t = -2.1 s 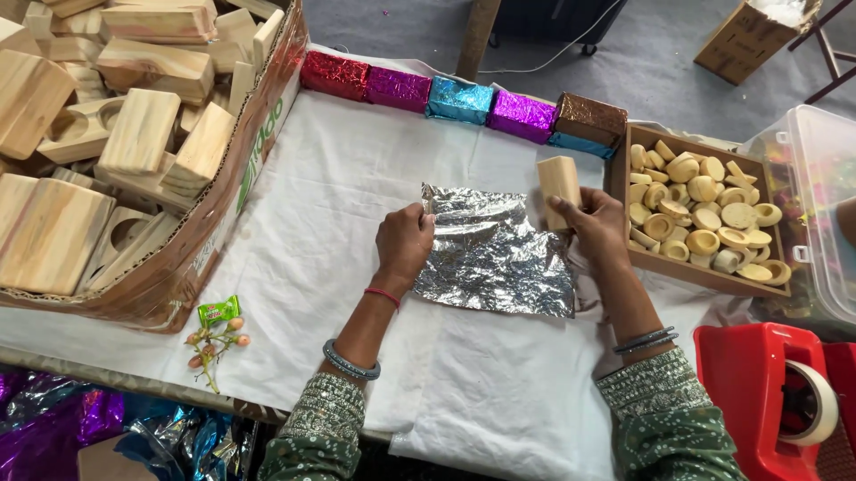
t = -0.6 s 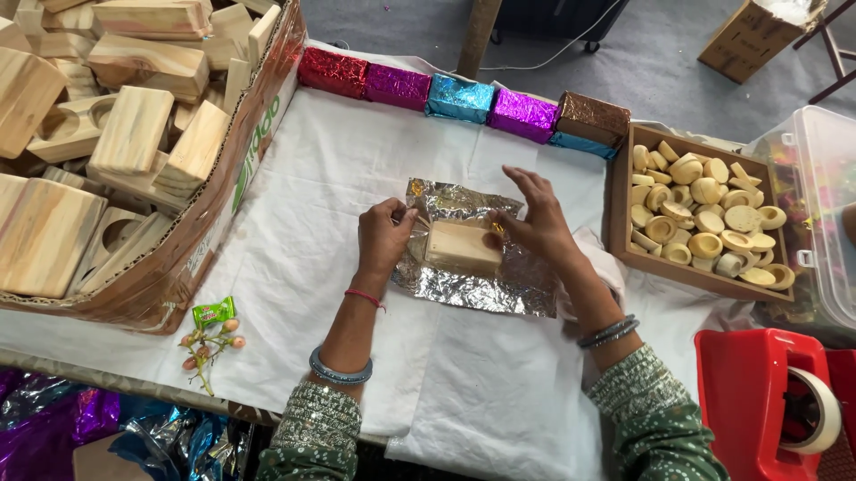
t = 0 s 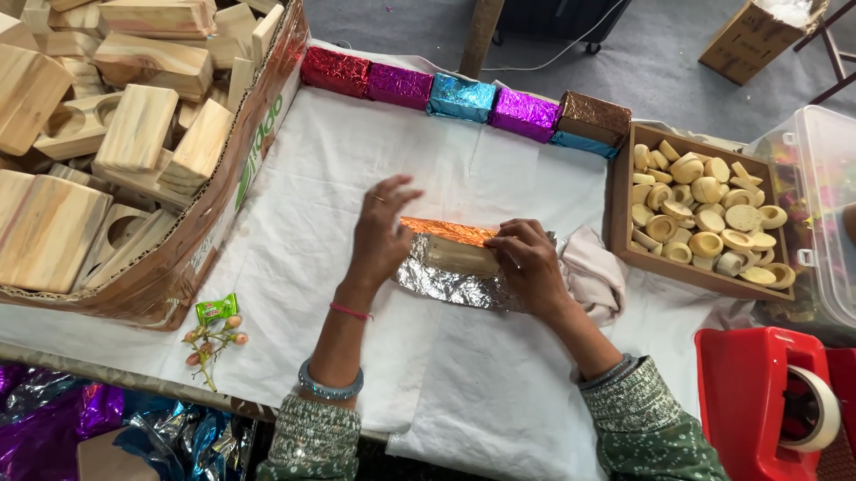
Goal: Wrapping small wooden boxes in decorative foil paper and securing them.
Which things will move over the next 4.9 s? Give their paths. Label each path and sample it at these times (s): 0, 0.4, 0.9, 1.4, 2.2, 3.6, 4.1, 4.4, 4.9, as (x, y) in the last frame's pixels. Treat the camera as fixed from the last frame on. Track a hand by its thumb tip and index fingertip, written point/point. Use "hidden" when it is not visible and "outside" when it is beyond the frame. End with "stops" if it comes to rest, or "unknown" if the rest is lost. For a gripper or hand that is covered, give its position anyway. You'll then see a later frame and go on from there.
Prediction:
orange and silver foil sheet: (468, 262) (472, 260) (482, 260) (479, 252) (474, 243) (479, 244) (483, 245) stops
left hand: (401, 226)/(421, 196) (450, 260)/(457, 241) (451, 254)/(458, 240) (448, 248)/(456, 240) (455, 254)/(453, 248) (462, 246)/(464, 224) (461, 246)/(479, 240) stops
right hand: (495, 253)/(488, 241) (498, 258)/(490, 248) (516, 254)/(514, 241) (484, 309)/(476, 287) (491, 250)/(498, 248) (491, 248)/(501, 248) (506, 233)/(512, 221) (514, 267)/(520, 235) (523, 254)/(524, 227)

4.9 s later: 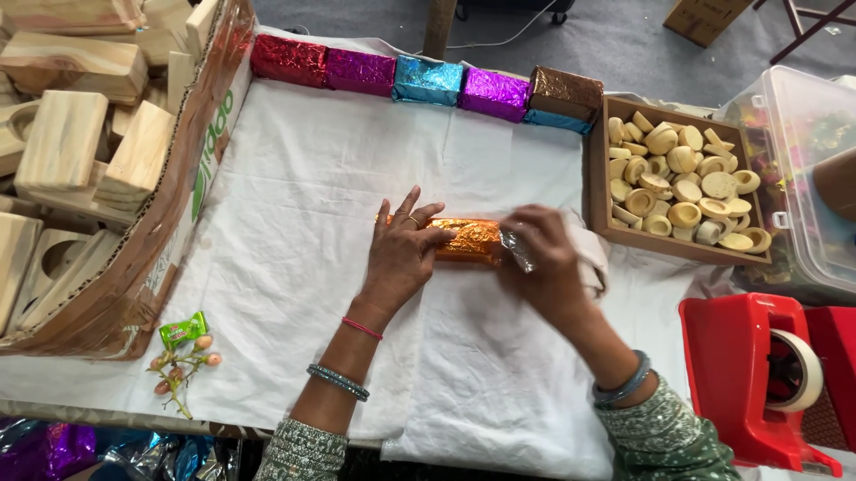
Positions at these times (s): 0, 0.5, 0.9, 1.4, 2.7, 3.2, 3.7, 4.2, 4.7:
orange and silver foil sheet: (464, 240) (451, 236) (442, 237) (439, 235) (443, 239) (444, 238) (448, 239) stops
left hand: (437, 244)/(454, 240) (428, 230)/(432, 220) (395, 255)/(379, 199) (395, 243)/(400, 212) (394, 230)/(390, 220) (404, 234)/(403, 230) (403, 237)/(404, 236) (405, 229)/(402, 199) (382, 246)/(383, 227)
right hand: (501, 248)/(500, 221) (453, 240)/(458, 217) (453, 240)/(457, 219) (450, 242)/(427, 203) (441, 242)/(414, 219) (440, 241)/(414, 230) (438, 242)/(412, 230) (443, 248)/(407, 230) (443, 247)/(411, 237)

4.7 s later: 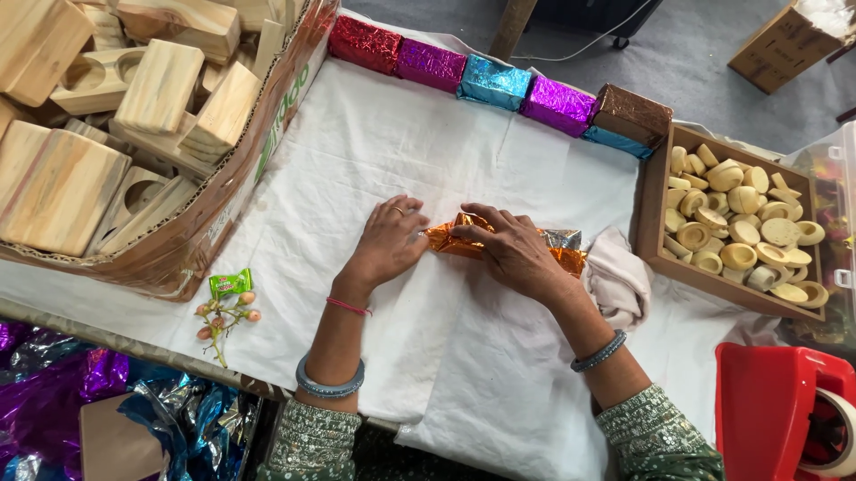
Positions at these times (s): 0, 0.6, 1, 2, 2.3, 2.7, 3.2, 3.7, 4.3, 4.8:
orange and silver foil sheet: (492, 242) (496, 241) (499, 242) (504, 243) stops
left hand: (422, 239)/(425, 220) (443, 224)/(442, 224) (452, 221)/(452, 223) (461, 238)/(455, 218) (456, 229)/(458, 215) (453, 241)/(454, 203) (438, 236)/(438, 218) (451, 238)/(450, 234) stops
right hand: (483, 249)/(453, 233) (478, 247)/(449, 230) (485, 246)/(461, 213) (470, 230)/(480, 221) (471, 230)/(472, 217) (475, 236)/(459, 216) (474, 241)/(457, 225) (469, 240)/(453, 225) (473, 240)/(456, 215) (470, 243)/(456, 228)

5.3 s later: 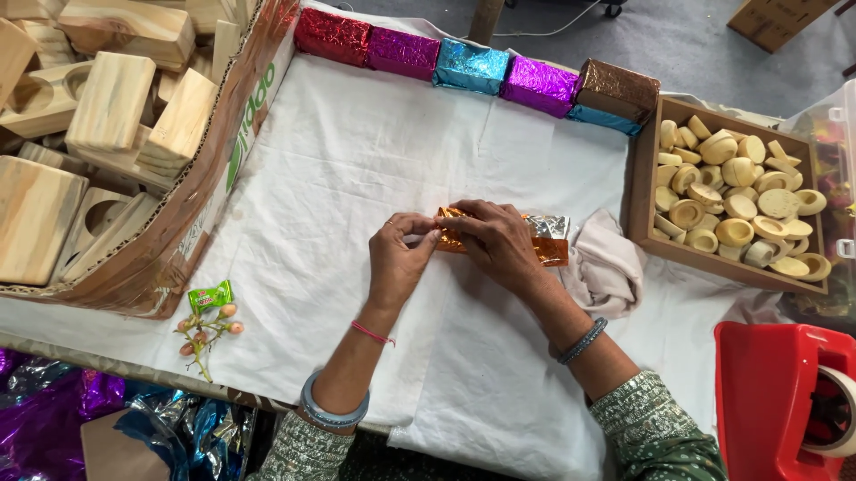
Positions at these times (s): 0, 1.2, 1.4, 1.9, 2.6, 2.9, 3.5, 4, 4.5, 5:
left hand: (439, 229)/(436, 221) (450, 237)/(443, 222) (459, 243)/(443, 222) (459, 237)/(442, 220) (463, 236)/(449, 226) (460, 242)/(448, 232) (459, 240)/(442, 233) (456, 239)/(440, 231) (443, 238)/(430, 231) (453, 236)/(440, 228)
right hand: (457, 233)/(441, 220) (459, 224)/(459, 208) (458, 223)/(461, 204) (464, 222)/(463, 199) (608, 326)/(605, 297) (854, 448)/outside (847, 480)/(847, 476) outside outside outside

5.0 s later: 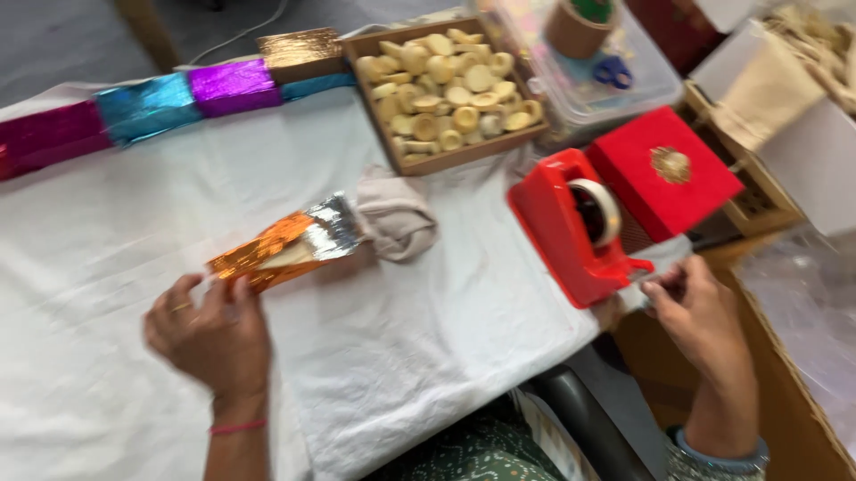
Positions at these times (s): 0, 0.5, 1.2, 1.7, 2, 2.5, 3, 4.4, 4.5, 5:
small wooden block box: (284, 257) (287, 263) hidden hidden hidden (284, 254) (277, 261) (293, 277) (292, 277) hidden
orange and silver foil sheet: (286, 249) (289, 258) (290, 256) (290, 259) (290, 260) (289, 253) (283, 251) (300, 267) stops
left hand: (242, 284)/(223, 285) (256, 280)/(227, 277) (253, 271)/(229, 267) (242, 284)/(239, 278) (246, 275)/(240, 277) (250, 273)/(236, 280) (256, 274)/(238, 278) (297, 300)/(278, 252) (299, 298)/(277, 253) (288, 275)/(286, 264)
right hand: (649, 283)/(668, 280) (547, 270)/(558, 250) (238, 251)/(249, 233) (228, 257)/(233, 241) (233, 253)/(233, 240) (253, 240)/(264, 209) (310, 276)/(295, 252) (313, 295)/(310, 260) (315, 298)/(314, 272) (313, 277)/(322, 269)

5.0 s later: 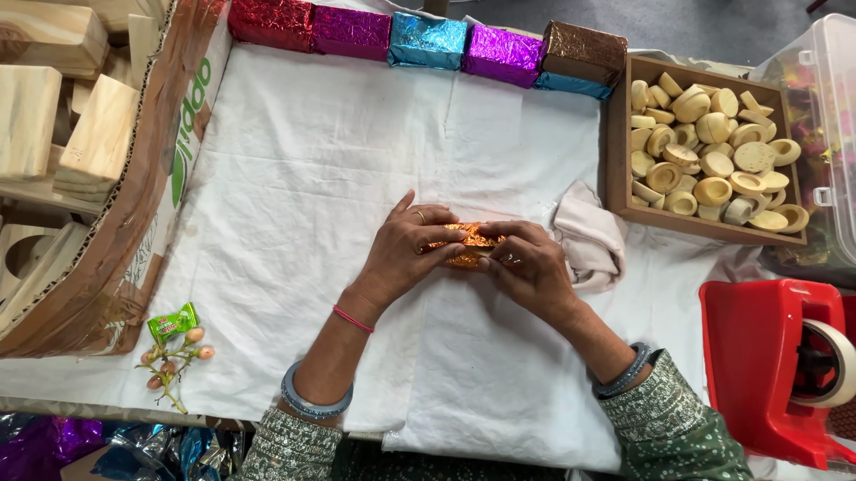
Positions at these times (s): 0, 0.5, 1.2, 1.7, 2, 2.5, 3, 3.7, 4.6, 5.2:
left hand: (461, 248)/(462, 237) (466, 260)/(461, 241) (463, 251)/(460, 246) (464, 249)/(459, 245) (465, 255)/(462, 241) (430, 272)/(440, 242) (440, 239)/(437, 234) (426, 221)/(435, 206) (430, 242)/(454, 224) (459, 269)/(455, 256)
right hand: (483, 263)/(493, 260) (485, 260)/(485, 254) (503, 277)/(513, 254) (496, 261)/(508, 260) (501, 261)/(511, 259) (502, 260)/(507, 256) (502, 261)/(509, 256) (495, 270)/(478, 249) stops

